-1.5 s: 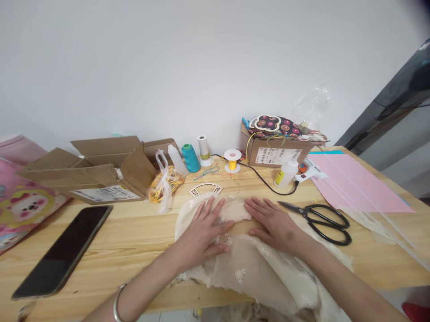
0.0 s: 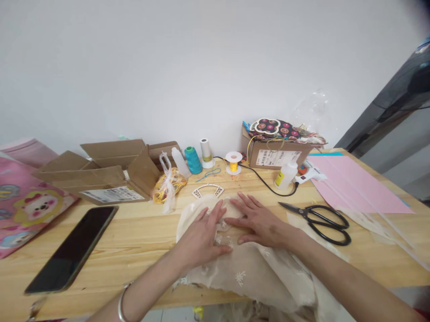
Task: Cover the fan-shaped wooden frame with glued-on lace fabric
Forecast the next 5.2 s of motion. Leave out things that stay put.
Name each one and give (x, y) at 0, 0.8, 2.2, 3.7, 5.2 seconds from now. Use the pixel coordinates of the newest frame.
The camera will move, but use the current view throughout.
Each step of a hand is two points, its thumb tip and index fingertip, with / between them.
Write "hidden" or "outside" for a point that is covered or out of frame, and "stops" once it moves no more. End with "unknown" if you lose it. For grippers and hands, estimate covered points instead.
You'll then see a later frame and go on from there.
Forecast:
left hand: (227, 249)/(223, 201) (227, 259)/(231, 217) (229, 239)/(222, 206) (234, 238)/(236, 221) (241, 244)/(248, 219)
right hand: (239, 245)/(225, 221) (240, 243)/(228, 217) (252, 231)/(244, 207) (256, 226)/(250, 206) (253, 213)/(253, 195)

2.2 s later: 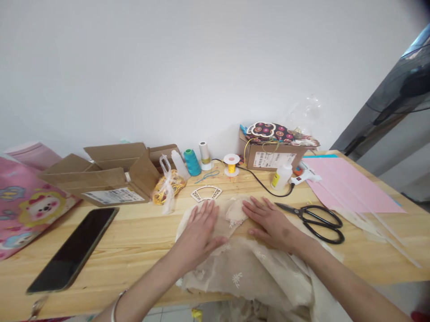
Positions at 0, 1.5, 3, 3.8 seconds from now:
left hand: (227, 238)/(221, 207) (232, 236)/(234, 221) (239, 243)/(246, 219) (212, 211)/(213, 212)
right hand: (249, 230)/(242, 208) (253, 226)/(248, 207) (250, 213)/(251, 196) (252, 210)/(242, 200)

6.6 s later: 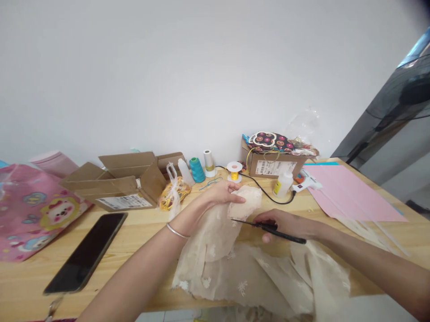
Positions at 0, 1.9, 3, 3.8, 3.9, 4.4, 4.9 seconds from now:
black scissors: (269, 229) (268, 230) (270, 230) (269, 211) (269, 212) (267, 217) (270, 214)
lace-covered fan-shaped wooden frame: (245, 202) (247, 203) (241, 197) (240, 212) (239, 212) (239, 212) (242, 206)
left hand: (245, 202)/(242, 198) (249, 203)/(234, 198) (242, 198)/(238, 196) (232, 192)/(230, 186) (216, 189)/(216, 197) (231, 218)/(234, 215) (227, 204)/(235, 203)
right hand: (260, 240)/(257, 233) (259, 243)/(256, 235) (261, 238)/(262, 235) (253, 208)/(255, 201) (253, 207)/(257, 200) (253, 211)/(256, 204) (255, 206)/(258, 201)

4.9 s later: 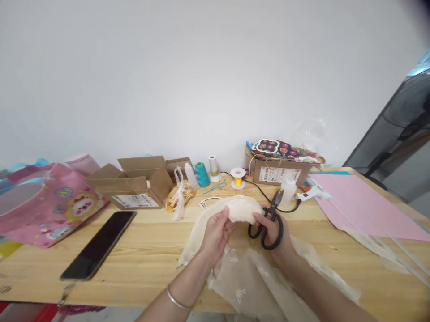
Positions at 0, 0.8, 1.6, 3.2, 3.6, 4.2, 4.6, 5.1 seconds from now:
black scissors: (269, 220) (265, 220) (265, 219) (294, 224) (284, 236) (282, 238) (282, 237) (287, 233)
lace-covered fan-shaped wooden frame: (242, 210) (239, 209) (239, 209) (238, 212) (230, 215) (234, 217) (235, 218) (239, 220)
left hand: (227, 207)/(236, 207) (236, 211)/(235, 205) (243, 211)/(240, 203) (239, 214)/(234, 205) (234, 218)/(228, 209) (239, 220)/(232, 212) (240, 221)/(234, 214) (241, 221)/(236, 215)
right hand: (255, 211)/(259, 207) (251, 211)/(257, 207) (250, 210)/(257, 205) (276, 223)/(280, 233) (265, 231)/(268, 241) (263, 232)/(270, 242) (264, 233)/(276, 242) (274, 236)/(273, 237)

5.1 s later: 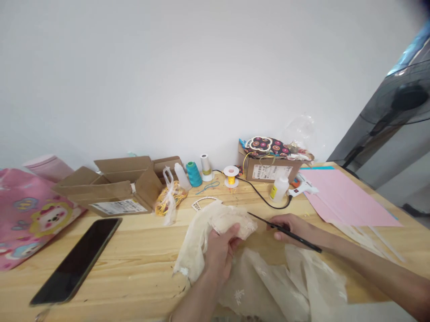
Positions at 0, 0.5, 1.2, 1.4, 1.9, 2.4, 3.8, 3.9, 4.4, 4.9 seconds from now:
black scissors: (283, 231) (283, 235) (275, 235) (273, 233) (273, 232) (278, 232) (277, 230) (278, 231) (271, 228) (270, 228)
lace-covered fan-shaped wooden frame: (236, 222) (232, 220) (232, 218) (231, 219) (232, 218) (235, 220) (241, 226) (241, 226) (241, 227) (242, 230)
left hand: (238, 223)/(232, 217) (235, 221)/(229, 215) (236, 221)/(230, 213) (237, 221)/(230, 212) (235, 221)/(229, 213) (238, 222)/(231, 213) (241, 226)/(237, 219) (239, 225)/(237, 219) (240, 225)/(238, 217) (244, 228)/(243, 221)
right hand: (271, 235)/(269, 235) (268, 238)/(268, 235) (264, 238)/(263, 225) (262, 238)/(262, 226) (261, 235)/(268, 234) (266, 238)/(271, 234) (266, 238)/(271, 233) (267, 241)/(268, 232) (263, 241)/(261, 221) (259, 239)/(263, 229)

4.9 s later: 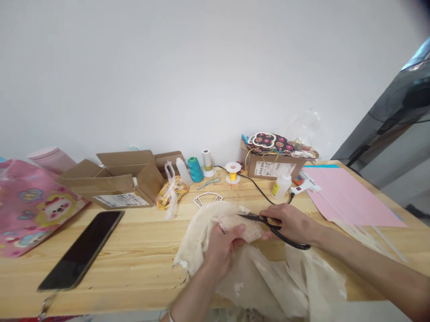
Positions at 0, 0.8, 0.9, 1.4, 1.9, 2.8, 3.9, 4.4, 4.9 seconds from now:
black scissors: (271, 224) (275, 222) (272, 222) (264, 222) (265, 219) (261, 217) (260, 215) (265, 219) (266, 221)
lace-covered fan-shaped wooden frame: (243, 225) (241, 227) (240, 226) (241, 227) (243, 228) (244, 233) (248, 240) stops
left hand: (245, 224)/(244, 216) (242, 225)/(236, 215) (240, 225)/(232, 214) (242, 226)/(233, 218) (244, 228)/(235, 220) (246, 236)/(240, 225) (247, 246)/(241, 226) (249, 245)/(245, 227) (249, 244)/(240, 216)
right hand: (260, 235)/(264, 225) (267, 238)/(268, 226) (266, 241)/(268, 227) (255, 237)/(259, 224) (256, 232)/(267, 225) (254, 229)/(262, 224) (253, 225)/(263, 221) (260, 229)/(262, 226) (265, 235)/(256, 235)

